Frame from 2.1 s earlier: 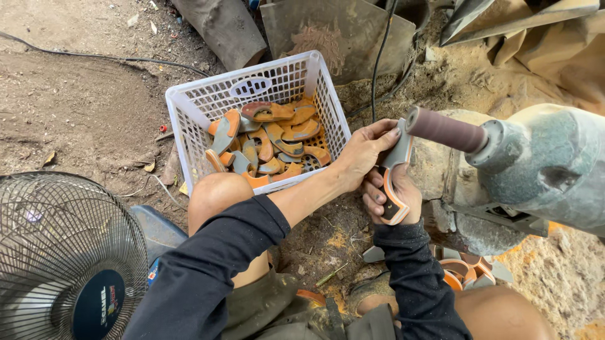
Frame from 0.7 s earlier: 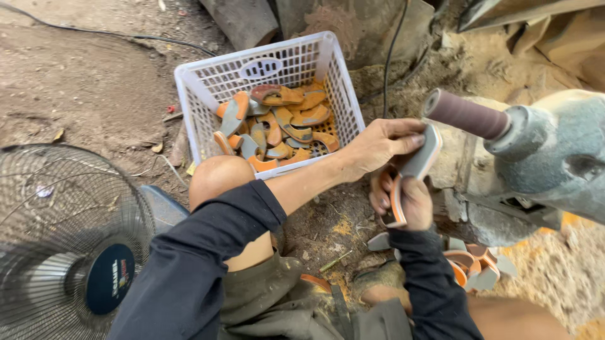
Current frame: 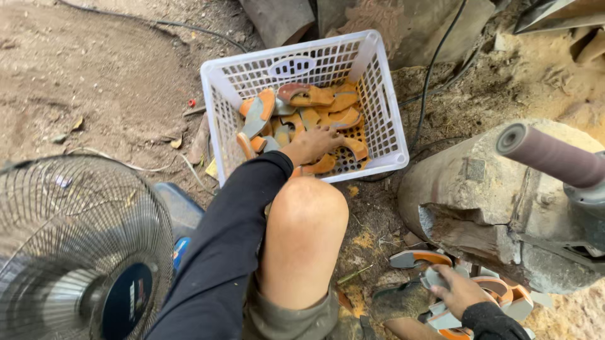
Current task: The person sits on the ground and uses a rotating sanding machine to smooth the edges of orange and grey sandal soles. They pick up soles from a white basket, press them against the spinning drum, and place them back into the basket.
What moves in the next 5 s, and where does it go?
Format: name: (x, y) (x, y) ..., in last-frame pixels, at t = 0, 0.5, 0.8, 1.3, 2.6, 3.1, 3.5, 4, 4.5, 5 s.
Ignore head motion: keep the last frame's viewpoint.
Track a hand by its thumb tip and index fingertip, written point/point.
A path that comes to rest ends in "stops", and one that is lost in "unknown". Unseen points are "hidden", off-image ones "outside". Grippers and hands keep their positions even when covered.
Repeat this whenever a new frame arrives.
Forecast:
dusty orange and grey curved sole piece: (310, 127) (368, 98) (462, 182) (470, 191) (474, 173) (495, 135) (504, 117) (482, 151) (467, 180) (472, 192)
left hand: (320, 147)/(343, 137) (383, 93)/(377, 66) (480, 165)/(476, 140) (476, 161)/(487, 161) (475, 130)/(484, 138) (485, 100)/(492, 107) (490, 87)/(492, 89) (476, 116)/(484, 119) (470, 137)/(480, 144) (480, 166)/(488, 164)
right hand: (432, 286)/(434, 268) (411, 246)/(422, 211) (405, 198)/(419, 177) (422, 186)/(420, 183) (427, 191)/(425, 187) (443, 170)/(436, 185) (458, 155)/(466, 136) (437, 178)/(435, 179) (424, 191)/(426, 184) (404, 188)/(413, 170)

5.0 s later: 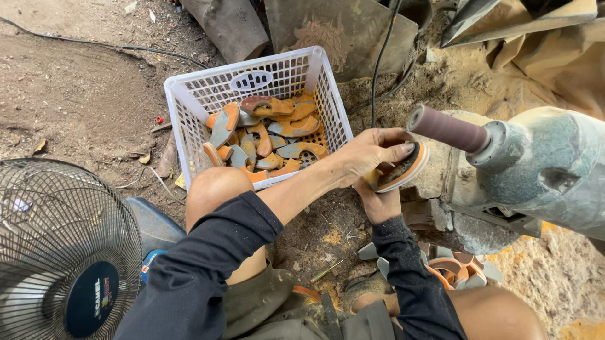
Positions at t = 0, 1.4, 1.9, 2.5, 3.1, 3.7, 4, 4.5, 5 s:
dusty orange and grey curved sole piece: (401, 169) (407, 127) (402, 138) (392, 174) (388, 162) (398, 143) (404, 131) (411, 121) (393, 148)
left hand: (410, 150)/(418, 149) (407, 88)/(415, 96) (406, 104)/(413, 111) (407, 145)/(417, 142) (404, 131)/(412, 135) (401, 105)/(407, 119) (406, 92)/(413, 105) (409, 83)/(420, 94) (400, 110)/(406, 125)
right hand: (357, 180)/(364, 164) (382, 147)/(377, 160) (376, 159)/(369, 165) (346, 179)/(342, 166) (344, 168)/(336, 166) (363, 161)/(357, 158) (375, 148)/(367, 148) (383, 141)/(375, 145) (358, 161)/(352, 161)

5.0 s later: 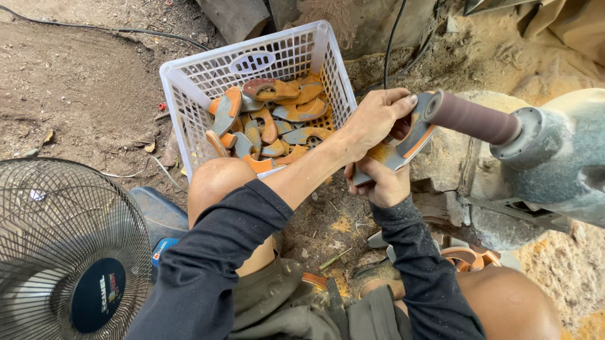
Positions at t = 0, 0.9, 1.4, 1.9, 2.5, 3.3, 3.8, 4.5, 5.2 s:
dusty orange and grey curved sole piece: (404, 142) (415, 172) (415, 170) (415, 166) (418, 132) (419, 161) (431, 119) (417, 153) (427, 169)
left hand: (413, 98)/(419, 115) (404, 140)/(422, 133) (409, 140)/(426, 131) (413, 135)/(428, 124) (418, 90)/(422, 91) (421, 117)/(427, 113) (436, 71)/(436, 78) (421, 100)/(428, 99) (413, 138)/(433, 127)
right hand: (364, 157)/(358, 156) (425, 189)/(408, 175) (424, 182)/(404, 174) (426, 178)/(403, 171) (429, 148)/(406, 156) (434, 169)/(410, 178) (438, 131)/(416, 145) (424, 156)/(406, 168) (444, 180)/(430, 185)

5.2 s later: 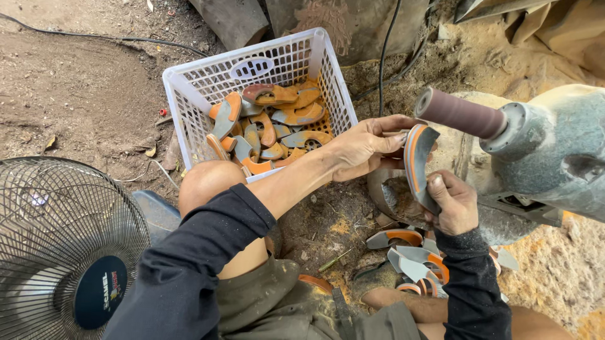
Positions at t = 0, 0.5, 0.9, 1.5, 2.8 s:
dusty orange and grey curved sole piece: (419, 167) (417, 162) (421, 151) (426, 113) (418, 170)
left hand: (404, 138)/(423, 127) (405, 126)/(420, 119) (415, 104)/(429, 100) (426, 65)/(437, 68) (402, 141)/(420, 127)
right hand: (436, 178)/(424, 184) (435, 171)/(420, 180) (438, 153)/(417, 171) (436, 123)/(417, 127) (431, 178)/(408, 186)

